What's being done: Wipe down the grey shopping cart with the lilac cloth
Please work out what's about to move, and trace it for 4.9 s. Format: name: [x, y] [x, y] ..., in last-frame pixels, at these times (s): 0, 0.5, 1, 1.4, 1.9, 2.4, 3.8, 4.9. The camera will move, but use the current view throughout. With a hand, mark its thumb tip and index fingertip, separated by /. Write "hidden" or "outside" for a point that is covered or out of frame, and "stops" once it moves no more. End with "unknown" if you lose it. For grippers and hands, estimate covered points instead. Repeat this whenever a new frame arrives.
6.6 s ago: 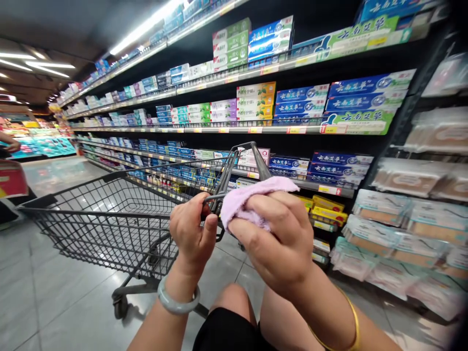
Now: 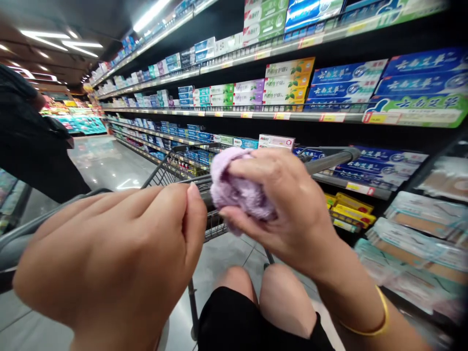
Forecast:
grey shopping cart: hidden [211, 199] [229, 190] [243, 183] [232, 168] [247, 179] [262, 157] [239, 181]
lilac cloth: [240, 185] [262, 184] [288, 174] [290, 168] [313, 164] [292, 172] [342, 161] [349, 155]
right hand: [231, 205]/[227, 176] [254, 185]/[254, 156] [278, 172]/[275, 150] [280, 166]/[277, 147] [295, 160]/[299, 143] [292, 170]/[297, 150] [334, 163]/[341, 150] [343, 161]/[347, 149]

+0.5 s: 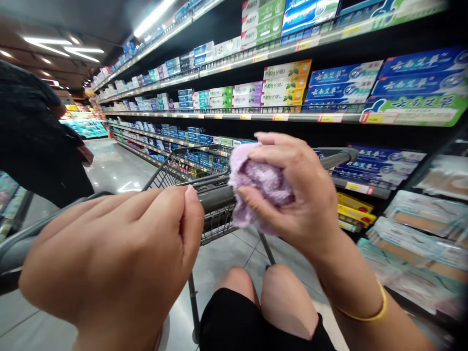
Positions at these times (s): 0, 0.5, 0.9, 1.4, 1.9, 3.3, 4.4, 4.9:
grey shopping cart: [208, 200] [226, 191] [240, 184] [229, 170] [243, 180] [258, 159] [236, 182] [236, 182]
lilac cloth: [257, 185] [283, 175] [286, 169] [308, 165] [287, 172] [337, 162] [344, 156] [358, 166]
right hand: [250, 186]/[249, 158] [273, 173]/[270, 152] [276, 167]/[273, 149] [290, 161]/[293, 144] [287, 171]/[292, 151] [329, 163]/[336, 150] [338, 162]/[342, 150] [338, 171]/[354, 162]

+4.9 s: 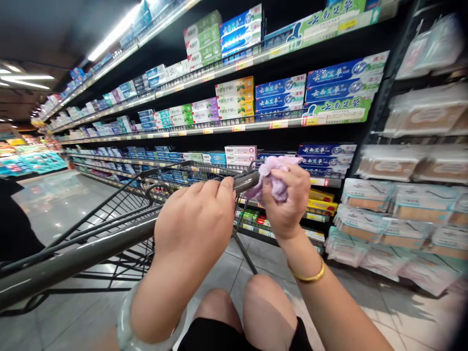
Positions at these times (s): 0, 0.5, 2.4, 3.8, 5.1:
grey shopping cart: [150, 219] [160, 202] [144, 225] [141, 226] [143, 233]
lilac cloth: [275, 176] [264, 201] [204, 202] hidden [193, 216]
left hand: [225, 198]/[228, 182] [216, 211]/[220, 190] [192, 249]/[203, 232] [125, 223]/[126, 223] [122, 227]/[119, 230]
right hand: [264, 182]/[268, 174] [253, 208]/[258, 207] [198, 224]/[188, 213] [116, 274]/[110, 247] [190, 232]/[181, 231]

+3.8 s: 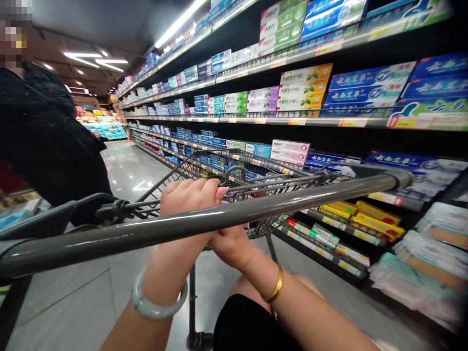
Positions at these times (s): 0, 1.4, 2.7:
grey shopping cart: [230, 195] [233, 202] [279, 193]
lilac cloth: hidden [270, 198] [412, 273]
left hand: [223, 189]/[216, 189] [220, 192]/[215, 194] [410, 290]/[440, 260]
right hand: [202, 230]/[200, 206] [265, 213]/[259, 209] [359, 253]/[386, 255]

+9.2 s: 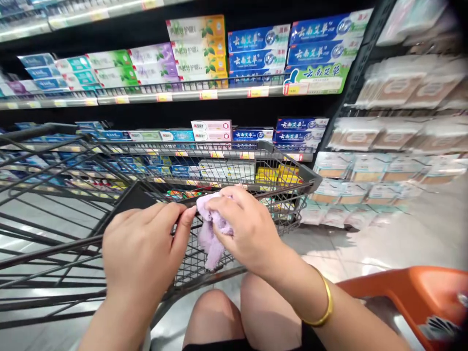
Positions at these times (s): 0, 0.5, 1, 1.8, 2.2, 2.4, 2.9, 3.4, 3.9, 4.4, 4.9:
grey shopping cart: [192, 219] [199, 225] [214, 230] [245, 221] [255, 221] [259, 223] [241, 212] [229, 229] [232, 225] [235, 227] [250, 217]
lilac cloth: [212, 224] [220, 228] [258, 235] [332, 230] [314, 223] [311, 219] [241, 216] [195, 247] [209, 258] [219, 246] [238, 246]
left hand: [194, 211]/[186, 216] [201, 211]/[196, 217] [215, 211]/[207, 221] [237, 207]/[228, 214] [252, 206]/[243, 213] [260, 206]/[253, 212] [156, 205]/[157, 204] [155, 204]/[151, 210] [155, 203]/[153, 210] [191, 208]/[197, 194] [246, 210]/[241, 211]
right hand: [215, 218]/[205, 204] [226, 227]/[212, 213] [272, 232]/[261, 216] [337, 232]/[334, 220] [310, 237]/[300, 232] [303, 233]/[296, 226] [240, 237]/[222, 231] [160, 269]/[162, 264] [175, 284]/[178, 279] [212, 274]/[211, 271] [236, 269]/[236, 268]

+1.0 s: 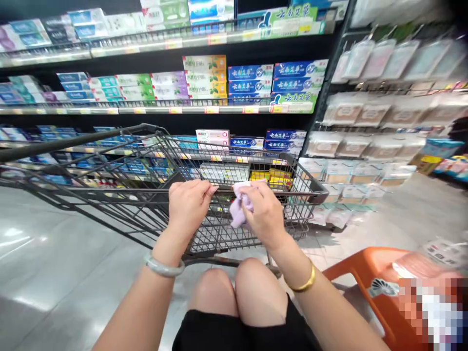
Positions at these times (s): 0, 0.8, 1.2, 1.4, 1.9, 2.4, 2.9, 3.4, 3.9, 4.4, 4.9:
grey shopping cart: [214, 200] [234, 195] [241, 196] [243, 197] [232, 193] [224, 204] [226, 201] [227, 198] [237, 192] [236, 196] [235, 197]
lilac cloth: [241, 202] [286, 199] [276, 196] [274, 192] [231, 191] [198, 219] [208, 233] [216, 218] [230, 218] [251, 210] [256, 204]
left hand: [215, 187]/[209, 195] [229, 185]/[223, 191] [238, 185]/[233, 192] [244, 185]/[240, 191] [178, 182]/[175, 185] [176, 182]/[171, 189] [177, 182]/[172, 189] [201, 182]/[204, 176] [234, 186]/[231, 190] [231, 186]/[227, 191] [226, 186]/[221, 190]
right hand: [250, 201]/[243, 190] [290, 201]/[287, 193] [274, 205]/[267, 200] [269, 202]/[264, 195] [230, 204]/[219, 200] [175, 230]/[175, 229] [182, 248]/[184, 246] [210, 235]/[210, 235] [228, 233]/[228, 233] [250, 222]/[246, 220] [255, 214]/[249, 211]

